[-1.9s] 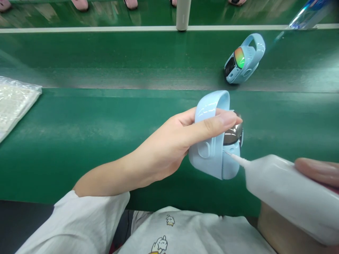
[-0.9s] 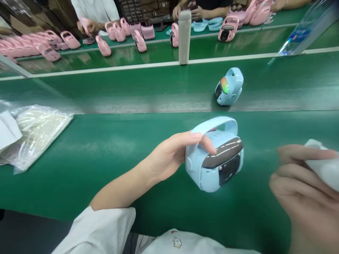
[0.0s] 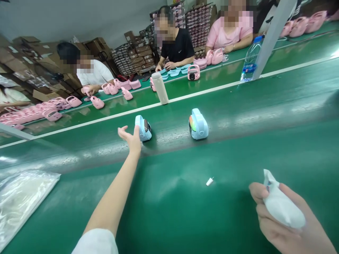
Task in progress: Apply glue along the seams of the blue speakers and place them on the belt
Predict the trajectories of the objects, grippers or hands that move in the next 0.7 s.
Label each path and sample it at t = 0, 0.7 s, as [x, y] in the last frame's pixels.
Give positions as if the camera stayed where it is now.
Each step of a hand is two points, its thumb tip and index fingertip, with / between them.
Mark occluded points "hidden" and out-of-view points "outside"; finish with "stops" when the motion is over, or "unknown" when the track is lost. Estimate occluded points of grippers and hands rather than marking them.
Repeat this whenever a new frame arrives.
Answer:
left hand: [138, 125]/[133, 121] [184, 114]/[187, 118]
right hand: [275, 186]/[272, 195] [282, 186]/[273, 195]

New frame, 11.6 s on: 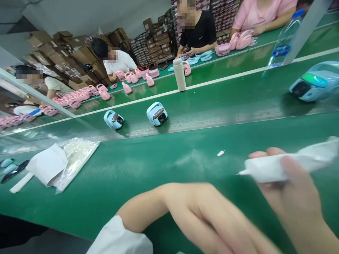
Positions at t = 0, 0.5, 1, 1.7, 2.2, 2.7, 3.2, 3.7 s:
light blue speaker: [315, 83] [315, 83] [315, 83] [315, 83] [315, 83] [259, 90] [177, 140] [178, 139]
white glue tube: [286, 164] [264, 172] [279, 172] [300, 176] [296, 180] [292, 184] [287, 189] [261, 183]
left hand: outside/[235, 252] [199, 242]/[182, 246] unknown
right hand: [278, 161]/[271, 159] [265, 164]/[255, 168] [282, 161]/[264, 166] [327, 163]/[285, 165] unknown

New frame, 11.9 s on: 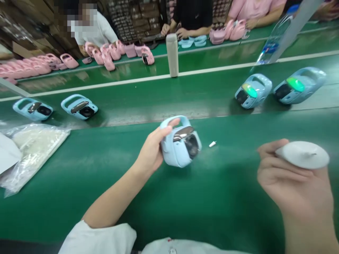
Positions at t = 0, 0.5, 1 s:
light blue speaker: [180, 143] [145, 100] [147, 95]
white glue tube: [303, 155] [302, 156] [298, 161]
left hand: [171, 125]/[178, 119] [146, 97]/[140, 92] [225, 80]/[222, 79]
right hand: [302, 151]/[287, 147] [306, 150]/[291, 151] [304, 152]/[285, 154]

